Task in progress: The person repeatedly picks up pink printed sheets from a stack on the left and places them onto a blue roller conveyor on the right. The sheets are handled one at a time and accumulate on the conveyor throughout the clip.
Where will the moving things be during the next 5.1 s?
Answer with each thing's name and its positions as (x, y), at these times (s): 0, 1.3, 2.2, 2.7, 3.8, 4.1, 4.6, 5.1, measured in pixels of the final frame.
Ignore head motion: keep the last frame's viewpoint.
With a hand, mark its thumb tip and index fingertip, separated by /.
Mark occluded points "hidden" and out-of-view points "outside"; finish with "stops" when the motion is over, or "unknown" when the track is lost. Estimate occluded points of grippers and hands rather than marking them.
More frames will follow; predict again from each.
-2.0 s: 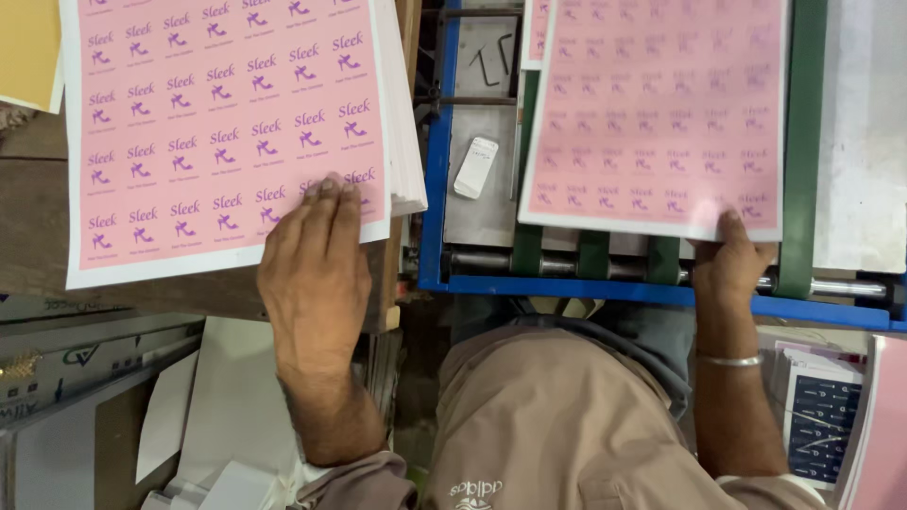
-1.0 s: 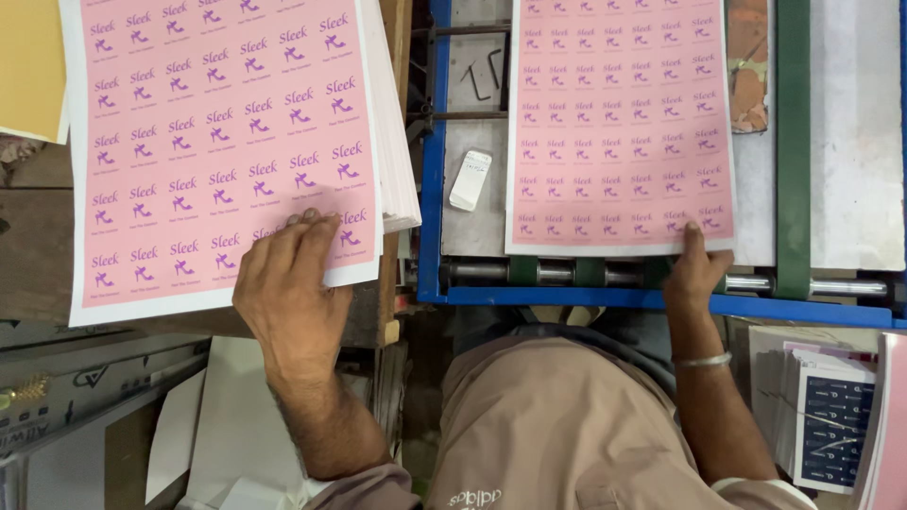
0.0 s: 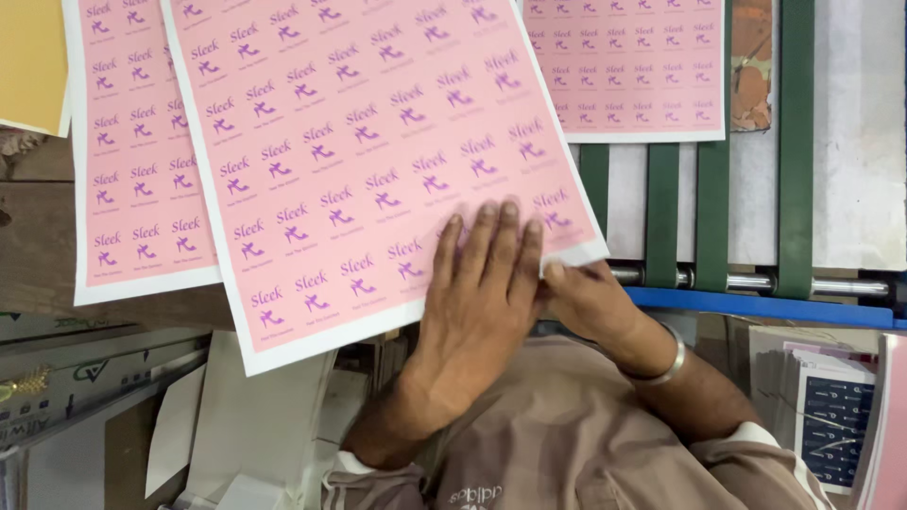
pink printed sheet: (371, 130) (626, 143) (622, 59) (628, 21) outside hidden hidden hidden
pink printed sheet: (135, 149) (236, 111) (212, 96) (237, 90) (546, 66) (647, 72) (632, 67) (631, 23)
pink printed sheet: hidden hidden (349, 155) (349, 155) (349, 155) (204, 100) (216, 105) (226, 102)
left hand: (547, 293)/(523, 226) (340, 246)/(339, 204) (281, 224)/(277, 194) (338, 256)/(339, 205) (432, 275)/(391, 225) (331, 243)/(328, 216) (334, 245)/(330, 214) (333, 266)/(325, 224)
right hand: (546, 258)/(528, 213) (698, 263)/(696, 256) (663, 225)/(662, 209) (598, 155)/(622, 118) (659, 165)/(666, 145) (716, 203)/(732, 203) (698, 178)/(713, 183) (689, 164)/(684, 158)

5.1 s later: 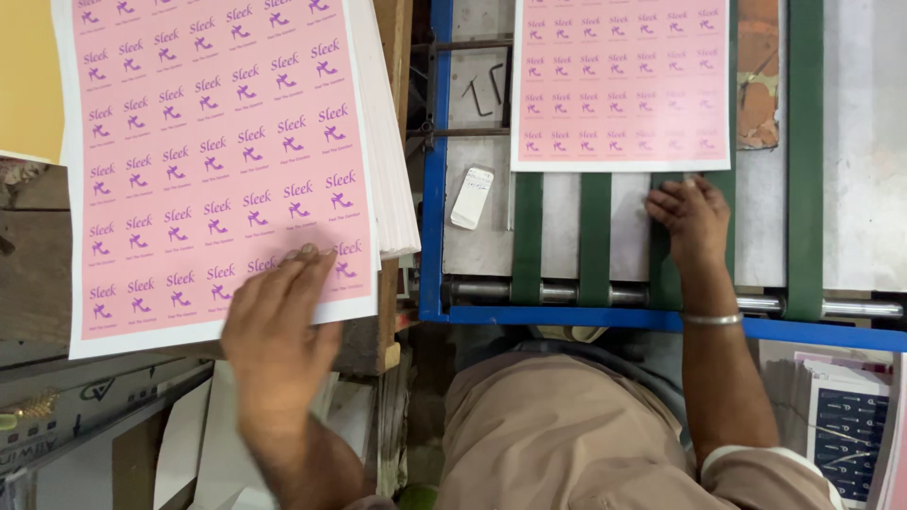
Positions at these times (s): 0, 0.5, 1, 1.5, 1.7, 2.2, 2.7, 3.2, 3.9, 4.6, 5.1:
pink printed sheet: (217, 149) (351, 160) (611, 97) (623, 154) (627, 125) (630, 80) (630, 54) (630, 54) hidden hidden hidden
pink printed sheet: hidden (124, 181) (215, 141) (224, 144) (224, 147) (234, 139) (198, 148) (423, 125) (628, 161) (627, 96) (615, 69)
pink printed sheet: hidden hidden hidden hidden hidden hidden (335, 161) (335, 161) (230, 140) (237, 141) (212, 162)
left hand: (328, 297)/(319, 258) (517, 294)/(503, 242) (344, 262)/(333, 223) (342, 269)/(333, 229) (333, 276)/(330, 234) (355, 284)/(328, 232) (241, 269)/(239, 225) (475, 328)/(444, 271) (349, 242)/(333, 216) (347, 262)/(337, 226) (290, 278)/(283, 226)
right hand: (688, 181)/(684, 175) (538, 289)/(505, 250) (722, 191)/(734, 181) (709, 278)/(715, 262) (712, 242)/(728, 229) (704, 204)/(701, 197) (619, 232)/(606, 210) (620, 208)/(617, 183) (710, 285)/(716, 270) (694, 210)/(696, 199) (624, 237)/(613, 217)

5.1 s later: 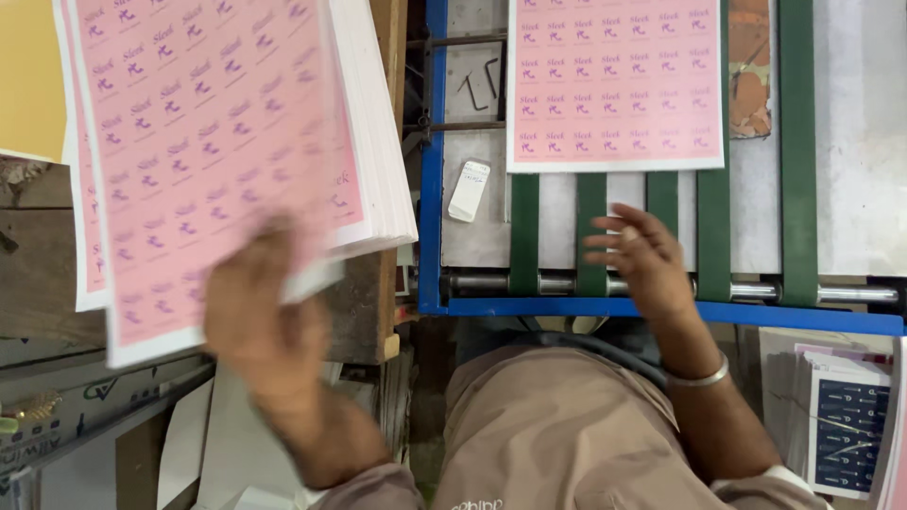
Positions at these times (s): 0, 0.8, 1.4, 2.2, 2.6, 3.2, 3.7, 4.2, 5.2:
pink printed sheet: (213, 156) (629, 105) (630, 150) (633, 60) (633, 60) (633, 60) (633, 60) hidden hidden
pink printed sheet: (88, 227) (213, 123) (233, 126) (233, 126) (201, 151) (523, 119) (641, 150) (624, 124) (615, 51)
pink printed sheet: hidden hidden hidden hidden (335, 164) (335, 164) (228, 121) (228, 112) (272, 133)
left hand: (292, 272)/(285, 220) (355, 236)/(333, 195) (362, 243)/(343, 209) (343, 266)/(317, 226) (266, 258)/(255, 223) (420, 261)/(373, 209) (350, 238)/(335, 214) (345, 245)/(332, 212) (386, 270)/(377, 225)
right hand: (626, 229)/(614, 209) (734, 208)/(748, 189) (698, 280)/(701, 269) (696, 225)/(687, 218) (634, 236)/(621, 219) (669, 196)/(680, 171) (716, 278)/(730, 261) (694, 243)/(698, 235) (593, 251)/(571, 220)

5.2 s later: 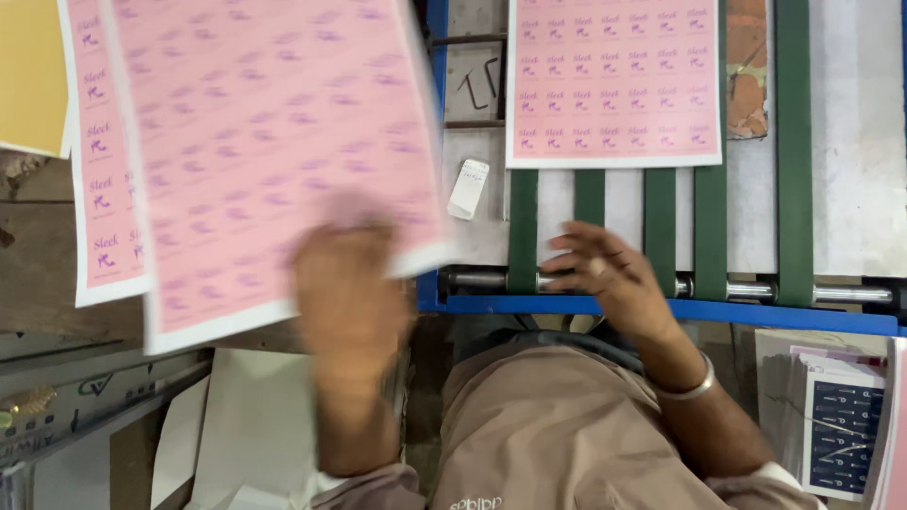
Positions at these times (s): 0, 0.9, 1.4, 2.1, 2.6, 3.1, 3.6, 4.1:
pink printed sheet: (276, 139) (648, 133) (625, 151) (614, 78) (614, 78) (614, 78) (614, 78) hidden
pink printed sheet: (102, 170) (224, 120) (228, 115) (230, 115) (279, 144) (517, 126) (638, 152) (620, 141)
pink printed sheet: hidden hidden hidden hidden (109, 178) (109, 178) (228, 114) (228, 113)
left hand: (387, 275)/(379, 230) (345, 246)/(331, 213) (343, 247)/(330, 219) (347, 257)/(332, 217) (386, 270)/(380, 228) (429, 270)/(388, 224) (349, 238)/(338, 207) (337, 250)/(334, 211)
right hand: (593, 257)/(570, 226) (730, 260)/(739, 243) (701, 280)/(703, 273) (696, 236)/(688, 229) (589, 261)/(568, 230) (666, 202)/(676, 182) (713, 275)/(722, 262) (695, 256)/(693, 252)

